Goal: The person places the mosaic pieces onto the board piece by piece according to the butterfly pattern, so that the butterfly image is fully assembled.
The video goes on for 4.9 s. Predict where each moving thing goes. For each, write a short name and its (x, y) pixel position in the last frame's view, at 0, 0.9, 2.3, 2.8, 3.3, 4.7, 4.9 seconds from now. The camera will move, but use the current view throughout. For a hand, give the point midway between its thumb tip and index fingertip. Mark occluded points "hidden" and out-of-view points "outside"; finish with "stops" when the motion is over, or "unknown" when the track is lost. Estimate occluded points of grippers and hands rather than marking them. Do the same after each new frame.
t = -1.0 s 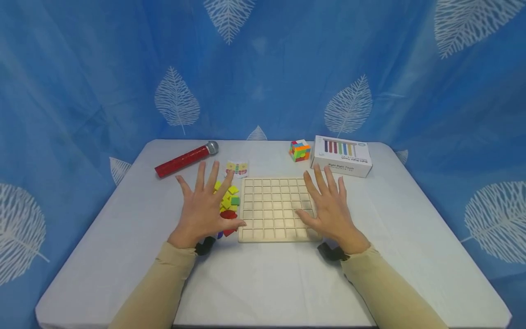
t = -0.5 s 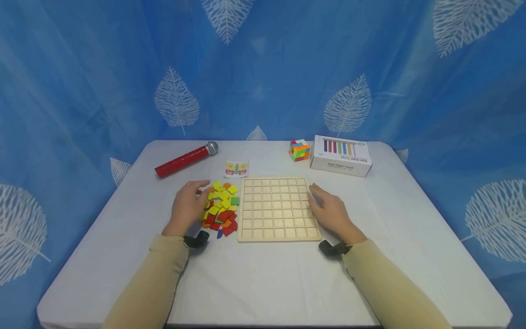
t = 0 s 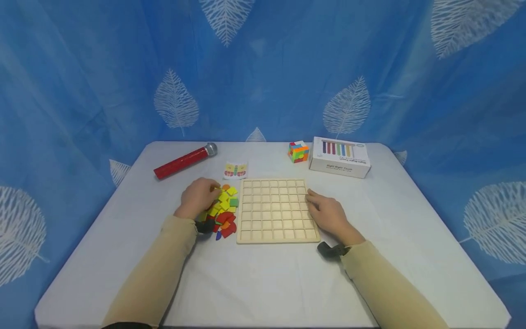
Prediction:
yellow square mosaic tile: (219, 188) (224, 189) (250, 192) stops
left hand: (220, 191) (222, 190) (247, 191) (238, 186) (221, 193) (206, 196) (204, 194)

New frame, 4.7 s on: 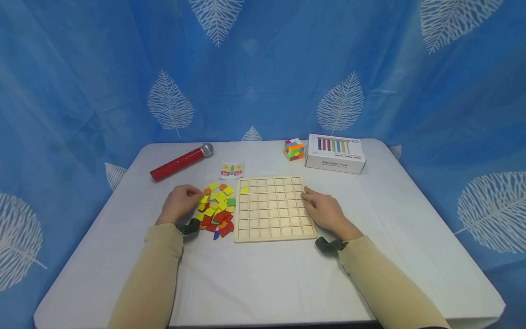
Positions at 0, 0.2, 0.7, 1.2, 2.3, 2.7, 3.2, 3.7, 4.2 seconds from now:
yellow square mosaic tile: hidden hidden (222, 188) (252, 186) (254, 190) stops
left hand: (202, 196) (200, 194) (219, 184) (249, 184) (252, 189) (238, 179) (220, 184) (228, 192) (228, 191)

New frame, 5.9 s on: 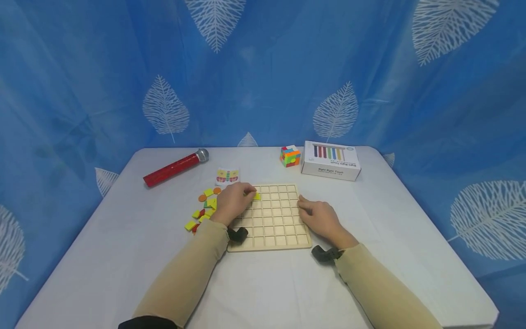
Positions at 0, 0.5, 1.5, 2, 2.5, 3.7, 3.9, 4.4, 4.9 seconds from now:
orange round mosaic tile: (217, 191) (217, 191) (217, 190) (217, 191) (218, 191) (265, 195) stops
left hand: (257, 193) (257, 195) (218, 187) (218, 191) (219, 190) (264, 193) (267, 194) (268, 195) (247, 183)

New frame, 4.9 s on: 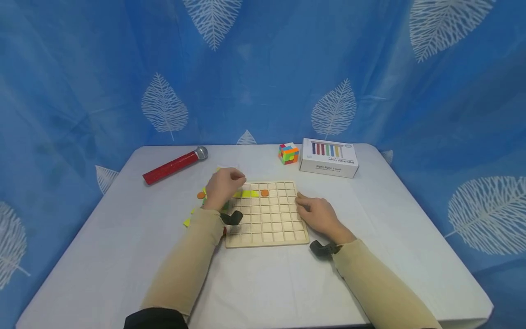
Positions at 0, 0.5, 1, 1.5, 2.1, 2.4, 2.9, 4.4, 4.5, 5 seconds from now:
yellow mosaic tile: hidden hidden hidden hidden hidden hidden hidden (265, 187) (270, 189) (276, 191)
left hand: (245, 180) (202, 186) (205, 189) (211, 196) (211, 196) (211, 192) (211, 190) (263, 187) (269, 187) (277, 189)

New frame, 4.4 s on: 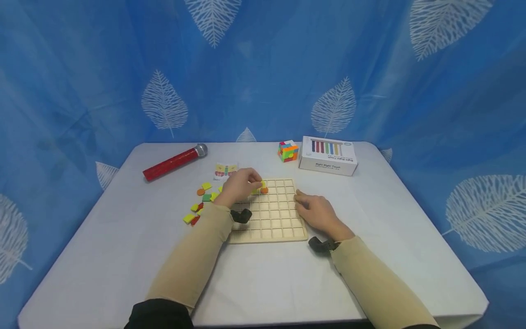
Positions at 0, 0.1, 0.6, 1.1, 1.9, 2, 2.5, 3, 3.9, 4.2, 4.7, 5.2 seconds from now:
yellow mosaic tile: (264, 185) (269, 187) (275, 189) stops
yellow square mosaic tile: (221, 188) (221, 188) (221, 188) (221, 188) (221, 188) (221, 188) (221, 188) (221, 188) (222, 188) (224, 189) (223, 189) (250, 188)
left hand: (262, 184) (268, 185) (276, 186) (275, 185) (278, 187) (278, 187) (276, 190) (233, 183) (222, 190) (222, 188) (222, 187) (249, 185)

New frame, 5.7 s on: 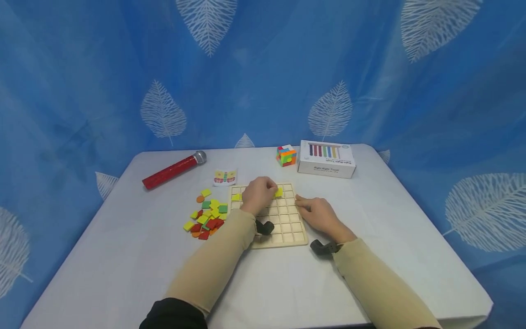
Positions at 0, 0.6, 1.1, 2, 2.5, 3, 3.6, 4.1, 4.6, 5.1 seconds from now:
yellow square mosaic tile: hidden hidden hidden hidden hidden hidden hidden hidden (231, 194) (276, 191)
left hand: (278, 189) (280, 192) (265, 192) (211, 205) (209, 203) (212, 202) (213, 202) (212, 200) (229, 191) (276, 186)

